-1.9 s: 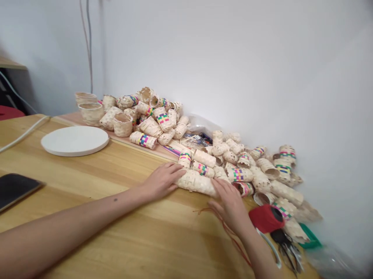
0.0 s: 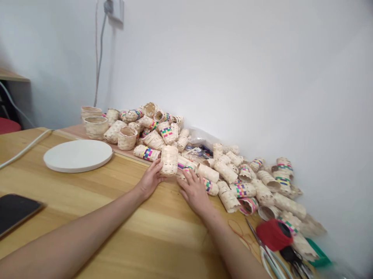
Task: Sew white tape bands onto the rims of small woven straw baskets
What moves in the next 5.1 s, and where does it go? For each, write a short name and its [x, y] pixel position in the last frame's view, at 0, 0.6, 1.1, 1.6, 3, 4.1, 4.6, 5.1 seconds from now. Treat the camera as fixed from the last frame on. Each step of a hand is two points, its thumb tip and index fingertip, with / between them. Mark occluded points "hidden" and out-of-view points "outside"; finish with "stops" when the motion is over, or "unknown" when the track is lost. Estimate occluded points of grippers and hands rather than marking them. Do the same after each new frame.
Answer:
plain woven straw basket: [169, 161] [189, 180] [186, 200] stops
left hand: [165, 164]/[165, 160] [182, 189]/[183, 169] [188, 200]/[191, 177] [185, 191]/[192, 180] [186, 191]/[186, 178] [189, 196]/[192, 178] stops
right hand: [183, 190]/[178, 180] [195, 189]/[203, 171] [190, 204]/[199, 184] [189, 206]/[197, 189] [196, 200]/[196, 187] [195, 199]/[193, 184] stops

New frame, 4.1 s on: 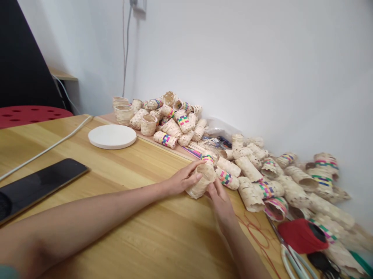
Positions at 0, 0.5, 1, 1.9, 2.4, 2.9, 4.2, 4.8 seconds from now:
plain woven straw basket: [201, 180] [201, 180] [201, 180] [212, 182] [211, 182] [216, 179] [197, 185] [192, 187]
left hand: [203, 176]/[207, 162] [203, 177]/[207, 163] [204, 177]/[208, 163] [205, 179]/[209, 169] [207, 188]/[210, 170] [208, 190]/[210, 171] [158, 131]/[157, 130] [137, 143]/[136, 138]
right hand: [210, 181]/[208, 168] [208, 182]/[208, 167] [209, 181]/[209, 167] [225, 178]/[215, 169] [220, 180]/[216, 170] [220, 181]/[218, 168] [194, 195]/[208, 171] [189, 201]/[195, 180]

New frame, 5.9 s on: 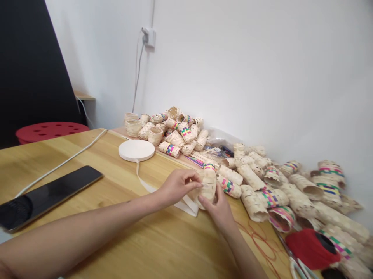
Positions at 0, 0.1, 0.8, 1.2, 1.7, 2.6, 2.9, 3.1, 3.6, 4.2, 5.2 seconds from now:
plain woven straw basket: [205, 188] [205, 189] [204, 191] [206, 198] [210, 198] [218, 202] [219, 205] [218, 209] [205, 218] [198, 222] [202, 202]
white tape strip from a flat roll: [181, 203] [182, 203] [188, 204] [190, 206] [201, 193] [205, 188] [206, 194] [205, 199] [190, 200] [192, 224] [201, 190]
left hand: [202, 185]/[201, 187] [200, 184]/[200, 186] [200, 188]/[199, 190] [204, 194]/[203, 196] [204, 192]/[206, 182] [202, 184]/[199, 183] [201, 185]/[200, 187] [201, 186]/[201, 188] [199, 186]/[201, 190] [201, 191]/[203, 194] [203, 185]/[202, 165]
right hand: [199, 194]/[208, 176] [197, 195]/[207, 177] [203, 194]/[209, 176] [204, 193]/[209, 176] [211, 189]/[213, 177] [229, 188]/[220, 174] [235, 193]/[219, 177] [233, 198]/[217, 179] [217, 213]/[206, 190] [208, 211]/[204, 187] [212, 188]/[223, 171]

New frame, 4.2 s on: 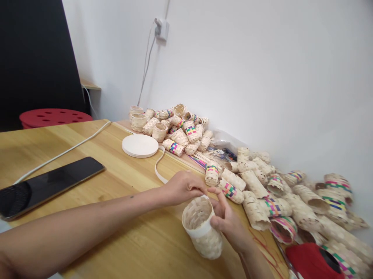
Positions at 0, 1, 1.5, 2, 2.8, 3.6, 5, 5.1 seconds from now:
plain woven straw basket: [202, 227] [206, 206] [202, 197] [205, 200] [194, 192] [195, 189] [197, 182] [197, 182]
white tape strip from a flat roll: [197, 230] [206, 194] [200, 188] [196, 193] [214, 191] [214, 190] [204, 194] [204, 194]
left hand: [205, 194]/[207, 197] [210, 189]/[208, 167] [214, 198]/[205, 171] [210, 215]/[215, 177] [201, 187]/[203, 165] [201, 188]/[202, 163] stops
right hand: [214, 218]/[208, 191] [218, 193]/[228, 176] [222, 191]/[219, 179] [231, 190]/[221, 182] [218, 193]/[215, 197] [219, 193]/[215, 198] [206, 196]/[202, 198] [206, 196]/[201, 198]

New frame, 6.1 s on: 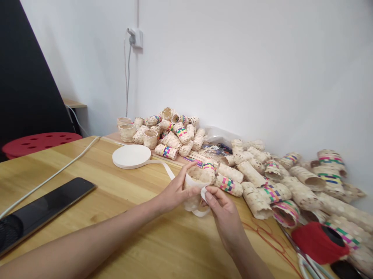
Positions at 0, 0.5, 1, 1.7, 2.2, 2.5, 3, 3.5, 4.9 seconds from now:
plain woven straw basket: [196, 187] [193, 182] [194, 184] [199, 188] [197, 191] [196, 192] [198, 195] [205, 192] [207, 195]
white tape strip from a flat roll: [203, 193] [205, 191] [202, 193] [201, 196] [197, 194] [195, 195] [200, 197] [205, 196] [206, 197]
left hand: [201, 189]/[196, 163] [197, 178]/[191, 159] [199, 185]/[194, 162] [201, 187]/[198, 168] [204, 191]/[198, 174] [201, 184]/[198, 176] [203, 193]/[203, 179] [210, 201]/[202, 193] [204, 198]/[203, 202]
right hand: [205, 193]/[201, 193] [207, 192]/[203, 194] [203, 193]/[200, 196] [204, 194]/[199, 191] [205, 200]/[197, 203] [203, 202]/[193, 195] [211, 196]/[206, 194] [214, 193]/[213, 196] [211, 199]/[209, 201]

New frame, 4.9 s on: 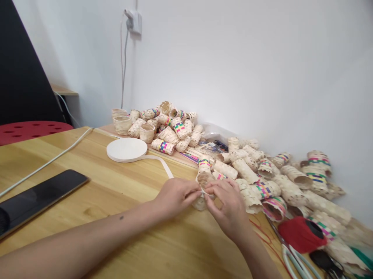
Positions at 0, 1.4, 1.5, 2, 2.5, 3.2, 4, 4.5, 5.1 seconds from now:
plain woven straw basket: [203, 190] [198, 186] [198, 187] [201, 185] [201, 185] [202, 186] [192, 179] stops
white tape strip from a flat roll: [202, 192] [199, 193] [200, 194] [199, 193] [200, 193] [198, 192] [186, 184] [188, 184] [189, 186]
left hand: [200, 193]/[199, 197] [195, 199]/[191, 204] [194, 198]/[191, 204] [194, 193]/[190, 199] [195, 197]/[189, 204] [194, 193]/[190, 198] [193, 183]/[188, 185] [195, 183]/[188, 185] [195, 185]/[188, 186]
right hand: [207, 194]/[205, 196] [210, 201]/[202, 198] [210, 202]/[202, 198] [209, 199]/[200, 194] [210, 197]/[201, 192] [210, 200]/[199, 195] [310, 247]/[297, 234] [318, 276]/outside outside

